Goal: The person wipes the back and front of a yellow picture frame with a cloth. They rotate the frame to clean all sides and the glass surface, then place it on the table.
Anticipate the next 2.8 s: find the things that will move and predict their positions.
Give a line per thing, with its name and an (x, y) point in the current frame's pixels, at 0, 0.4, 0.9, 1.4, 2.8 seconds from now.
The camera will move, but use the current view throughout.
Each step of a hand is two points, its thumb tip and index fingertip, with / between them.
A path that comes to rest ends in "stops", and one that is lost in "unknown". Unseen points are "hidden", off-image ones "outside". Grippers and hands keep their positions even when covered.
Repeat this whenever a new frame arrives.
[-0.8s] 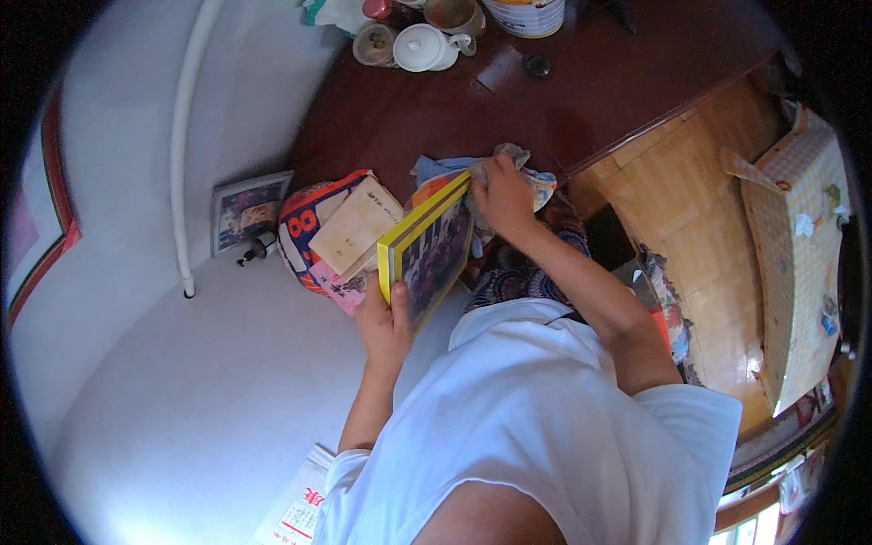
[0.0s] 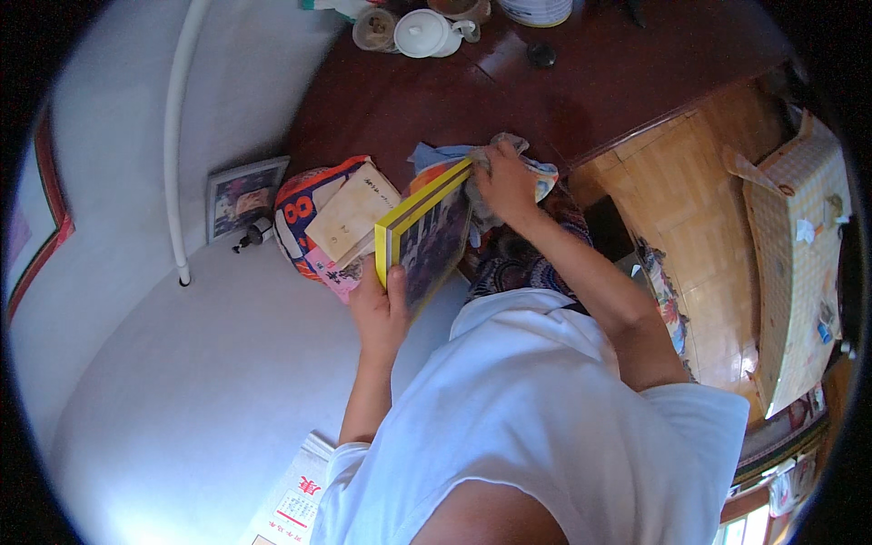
yellow picture frame: (428, 237) (422, 247) (419, 247) (414, 257) (420, 244)
grey cleaning cloth: (492, 158) (463, 177) (469, 173) (453, 171) (474, 157)
left hand: (395, 265)/(387, 260) (394, 256)/(385, 248) (391, 241)/(378, 229) (382, 235)/(374, 223) (387, 229)/(379, 220)
right hand: (478, 169)/(476, 154) (433, 213)/(414, 188) (432, 206)/(415, 178) (421, 210)/(399, 197) (439, 198)/(417, 185)

